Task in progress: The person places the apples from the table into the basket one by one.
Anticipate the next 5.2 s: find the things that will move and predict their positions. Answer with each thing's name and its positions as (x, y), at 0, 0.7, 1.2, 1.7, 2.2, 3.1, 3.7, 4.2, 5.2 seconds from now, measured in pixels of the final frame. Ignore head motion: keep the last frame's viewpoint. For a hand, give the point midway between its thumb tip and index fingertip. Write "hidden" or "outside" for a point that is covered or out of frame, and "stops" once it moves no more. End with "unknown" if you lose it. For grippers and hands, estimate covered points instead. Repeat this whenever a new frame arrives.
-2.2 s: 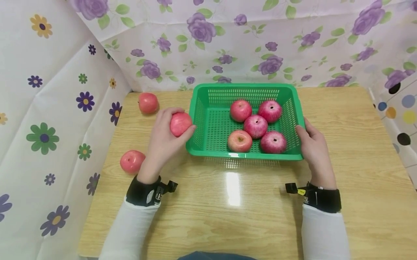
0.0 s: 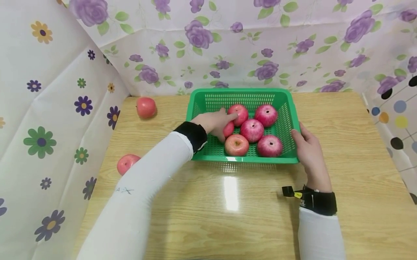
left hand: (229, 128) (225, 132) (225, 130) (226, 127) (223, 128) (225, 122) (222, 117) (210, 117) (160, 135)

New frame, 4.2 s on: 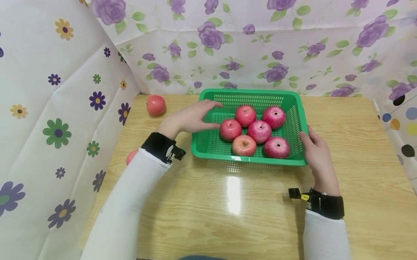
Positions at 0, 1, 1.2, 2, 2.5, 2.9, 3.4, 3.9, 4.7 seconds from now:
red apple: (134, 158) (134, 158) (134, 158) (134, 158) (142, 158) (143, 159) (144, 158) stops
left hand: (219, 117) (170, 132) (158, 135) (151, 150) (152, 155) (152, 157) stops

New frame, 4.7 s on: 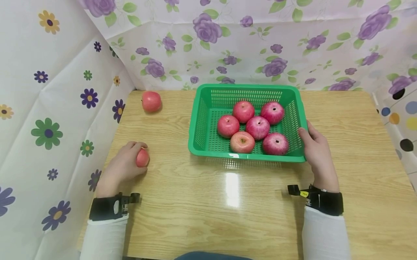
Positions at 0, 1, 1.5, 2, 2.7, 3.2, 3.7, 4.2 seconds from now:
red apple: (140, 157) (163, 134) (185, 116) (206, 102) (214, 101) (216, 104) (217, 108) (219, 111)
left hand: (146, 156) (168, 133) (190, 116) (213, 107) (214, 106) (216, 107) (219, 110) (219, 113)

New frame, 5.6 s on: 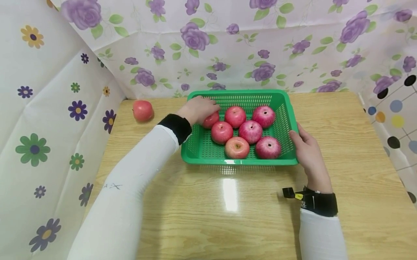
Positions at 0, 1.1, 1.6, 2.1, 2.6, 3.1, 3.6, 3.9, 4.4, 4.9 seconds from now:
left hand: (212, 116) (209, 112) (192, 97) (159, 99) (143, 106) (143, 106) (145, 107) (148, 106) (151, 113) (151, 113)

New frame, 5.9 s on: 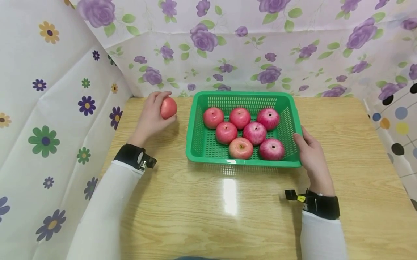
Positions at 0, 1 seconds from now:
red apple: (167, 108) (208, 135)
left hand: (173, 105) (212, 138)

